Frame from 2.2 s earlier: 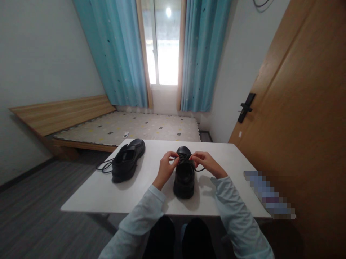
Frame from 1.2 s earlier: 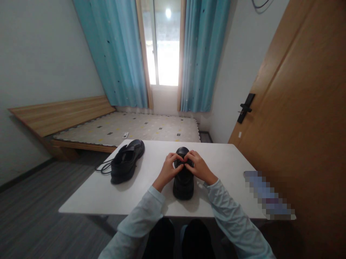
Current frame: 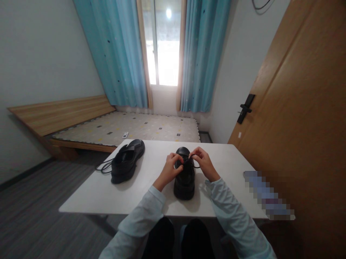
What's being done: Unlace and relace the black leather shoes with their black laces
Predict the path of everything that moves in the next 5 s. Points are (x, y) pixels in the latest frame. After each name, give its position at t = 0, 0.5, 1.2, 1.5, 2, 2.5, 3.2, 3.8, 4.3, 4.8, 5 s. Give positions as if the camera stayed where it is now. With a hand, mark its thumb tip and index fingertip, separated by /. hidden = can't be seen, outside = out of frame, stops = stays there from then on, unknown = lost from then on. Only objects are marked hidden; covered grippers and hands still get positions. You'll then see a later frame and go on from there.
black shoelace: (188, 160) (192, 166) (188, 163) (187, 162) (187, 161) (188, 161) (188, 162) (189, 160) (189, 159) (189, 159) (189, 163)
right hand: (192, 156)/(194, 156) (211, 144)/(201, 153) (187, 161)/(189, 161) (187, 159)/(189, 160) (188, 156)/(189, 158) (189, 161)/(190, 153) (190, 159)/(190, 154) (197, 158)/(193, 155) (199, 149)/(203, 150) (207, 151)/(208, 146) (202, 154)/(201, 146)

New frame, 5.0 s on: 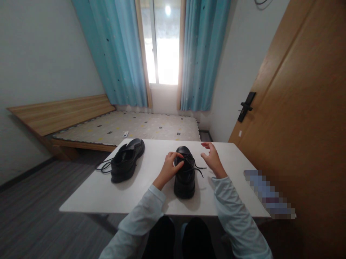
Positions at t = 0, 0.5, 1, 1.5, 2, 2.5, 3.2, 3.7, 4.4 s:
black shoelace: (189, 162) (185, 159) (185, 159) (185, 159) (184, 159) (184, 159) (184, 159) (182, 159) (180, 157)
left hand: (182, 162)/(183, 159) (182, 160)/(182, 159) (182, 159)/(182, 160) (183, 159)/(182, 157) (181, 161)/(181, 160) (181, 160)/(180, 159) (180, 158)/(178, 158) (179, 159)/(178, 158) (173, 158)/(173, 155)
right hand: (202, 153)/(201, 145) (185, 164)/(182, 156) stops

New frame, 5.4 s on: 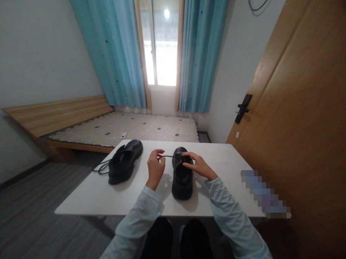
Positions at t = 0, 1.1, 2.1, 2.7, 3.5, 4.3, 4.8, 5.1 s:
black shoelace: (176, 157) (186, 159) (186, 159) (187, 159) (188, 158) stops
left hand: (161, 158)/(163, 153) (179, 163)/(182, 157) stops
right hand: (183, 164)/(181, 156) (187, 158)/(187, 159) (186, 156)/(188, 157) (190, 156)/(192, 151) (191, 154)/(194, 152) (191, 159)/(192, 160) (197, 155)/(199, 156) (198, 149)/(201, 152)

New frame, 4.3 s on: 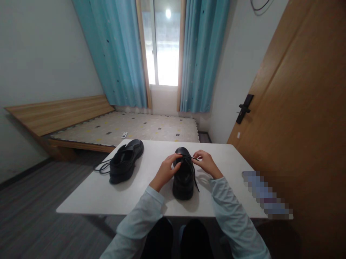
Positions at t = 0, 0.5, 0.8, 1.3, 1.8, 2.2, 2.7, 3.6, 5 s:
black shoelace: (190, 158) (190, 157) (190, 157) (185, 158) (183, 158) (183, 158) (183, 158) (182, 158) (180, 157)
left hand: (180, 163)/(183, 157) (180, 163)/(183, 157) (180, 163)/(183, 157) (177, 159)/(179, 155) (179, 160)/(179, 158) (178, 160)/(178, 156) (179, 160)/(179, 159) (178, 157)/(178, 157) (173, 155)/(172, 154)
right hand: (193, 159)/(194, 160) (199, 155)/(200, 157) (200, 150)/(202, 153) (190, 160)/(189, 153) (185, 167)/(185, 153) stops

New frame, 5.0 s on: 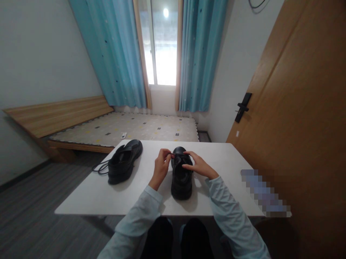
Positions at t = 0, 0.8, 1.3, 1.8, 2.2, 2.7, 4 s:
black shoelace: (177, 157) (175, 157) (174, 156) (174, 157) (178, 157) (180, 157) (184, 156)
left hand: (170, 155)/(170, 154) (173, 159)/(173, 157) (167, 155)/(167, 155) (167, 157)/(167, 154) (171, 160)/(173, 157) (172, 156)/(175, 161) (176, 160)/(173, 153)
right hand: (183, 166)/(182, 153) (183, 166)/(183, 153) (183, 166)/(183, 153) (183, 163)/(182, 154) (188, 157)/(184, 155) (188, 157)/(187, 156) (189, 153)/(189, 156)

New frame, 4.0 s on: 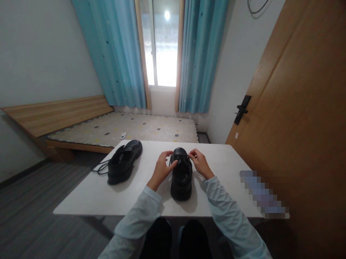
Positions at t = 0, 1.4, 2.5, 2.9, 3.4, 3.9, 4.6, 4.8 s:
black shoelace: (184, 157) (186, 157) (192, 155) (182, 156) (180, 156) stops
left hand: (176, 161)/(173, 154) (179, 165)/(178, 155) (179, 165)/(178, 156) (175, 158)/(177, 155) (177, 158)/(175, 158) (176, 157)/(176, 157) (176, 153)/(175, 154) (176, 152)/(175, 154)
right hand: (189, 154)/(189, 156) (189, 157)/(191, 159) (201, 143)/(201, 143) (184, 165)/(181, 148) (183, 165)/(181, 151) stops

